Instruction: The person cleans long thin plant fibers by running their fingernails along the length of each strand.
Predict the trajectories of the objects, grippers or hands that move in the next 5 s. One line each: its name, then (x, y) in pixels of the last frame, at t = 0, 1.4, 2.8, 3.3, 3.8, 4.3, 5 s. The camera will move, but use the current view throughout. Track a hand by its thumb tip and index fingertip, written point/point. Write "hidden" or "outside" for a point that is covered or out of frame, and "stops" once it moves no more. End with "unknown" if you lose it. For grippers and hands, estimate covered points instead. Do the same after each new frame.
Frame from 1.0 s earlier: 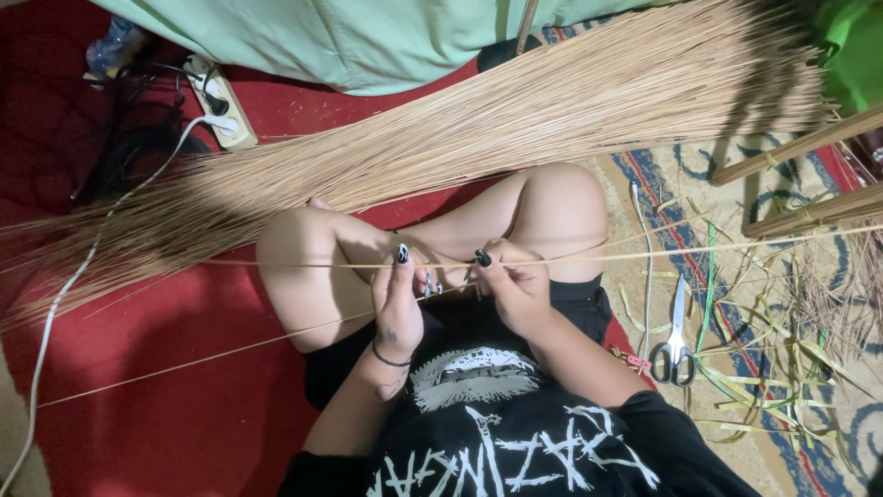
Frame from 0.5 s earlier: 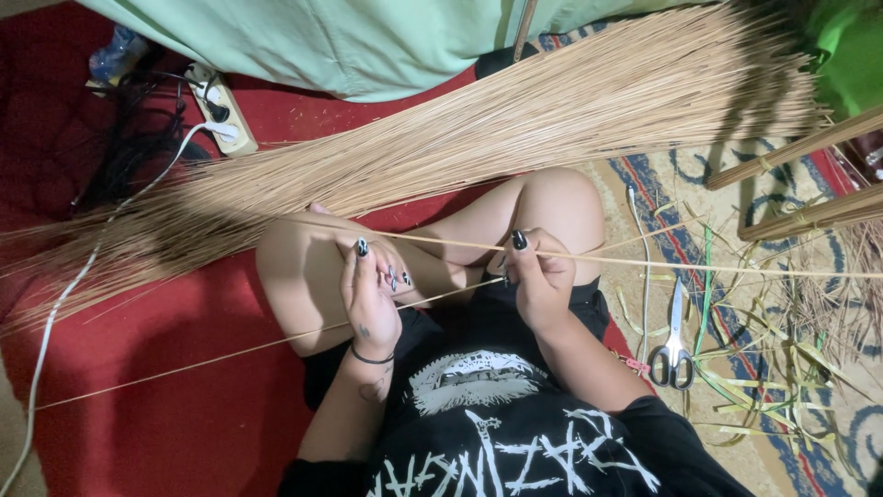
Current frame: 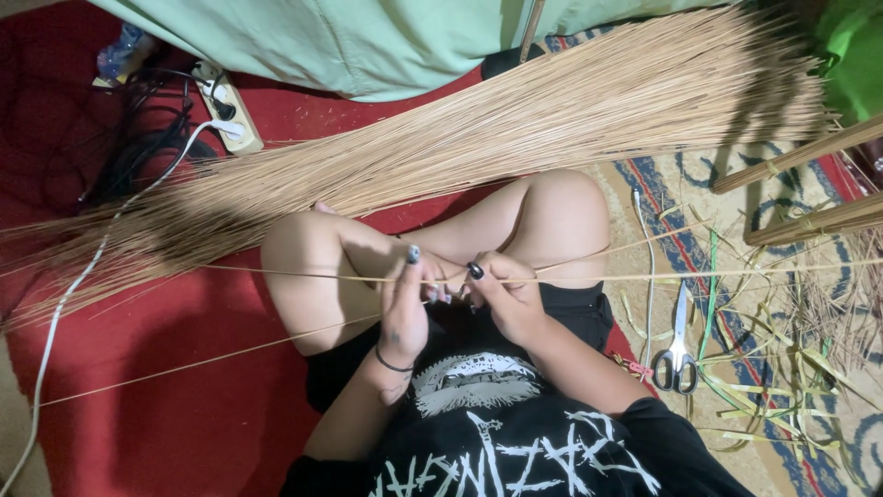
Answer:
long thin tan fiber strand: (566, 279) (663, 294) (674, 230) (675, 218) (620, 242) (564, 264) (546, 271)
left hand: (414, 249)/(433, 293) (416, 258)/(430, 287) (408, 260)/(430, 284) (419, 263)/(436, 290) (376, 250)/(395, 276) (397, 250)/(417, 275) (409, 253)/(423, 278)
right hand: (471, 266)/(471, 300) (475, 265)/(480, 293) (490, 251)/(481, 274) (485, 252)/(476, 274) (528, 231)/(512, 255) (471, 259)/(475, 283) (483, 260)/(478, 284)

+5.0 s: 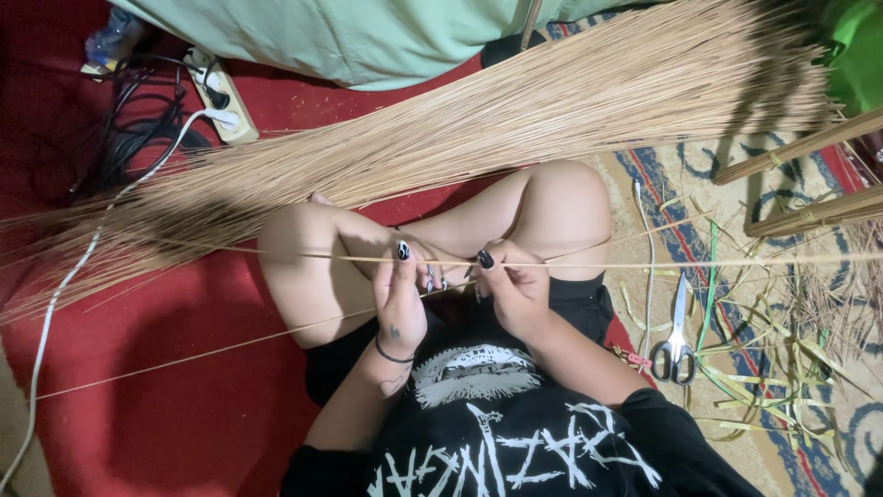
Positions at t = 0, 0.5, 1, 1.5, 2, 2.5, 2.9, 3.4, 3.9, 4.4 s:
long thin tan fiber strand: (545, 265) (528, 262) (551, 238) (561, 237) (595, 215) (617, 226) (622, 223) (623, 230) (625, 217) (596, 219)
left hand: (406, 247)/(421, 272) (365, 238)/(384, 258) (341, 234)/(358, 246) (392, 229)/(408, 249) (412, 247)/(427, 270) (336, 260)/(369, 276) (343, 259)/(372, 277) (365, 252)/(390, 272) (389, 257)/(417, 273) (360, 248)/(376, 255)
right hand: (482, 254)/(477, 278) (515, 244)/(506, 273) (603, 220)/(594, 236) (490, 236)/(495, 237) (458, 250)/(462, 248) (484, 244)/(484, 244) (490, 238)/(490, 240) (488, 241)/(488, 241) (481, 244)/(481, 246) (529, 225)/(531, 229)

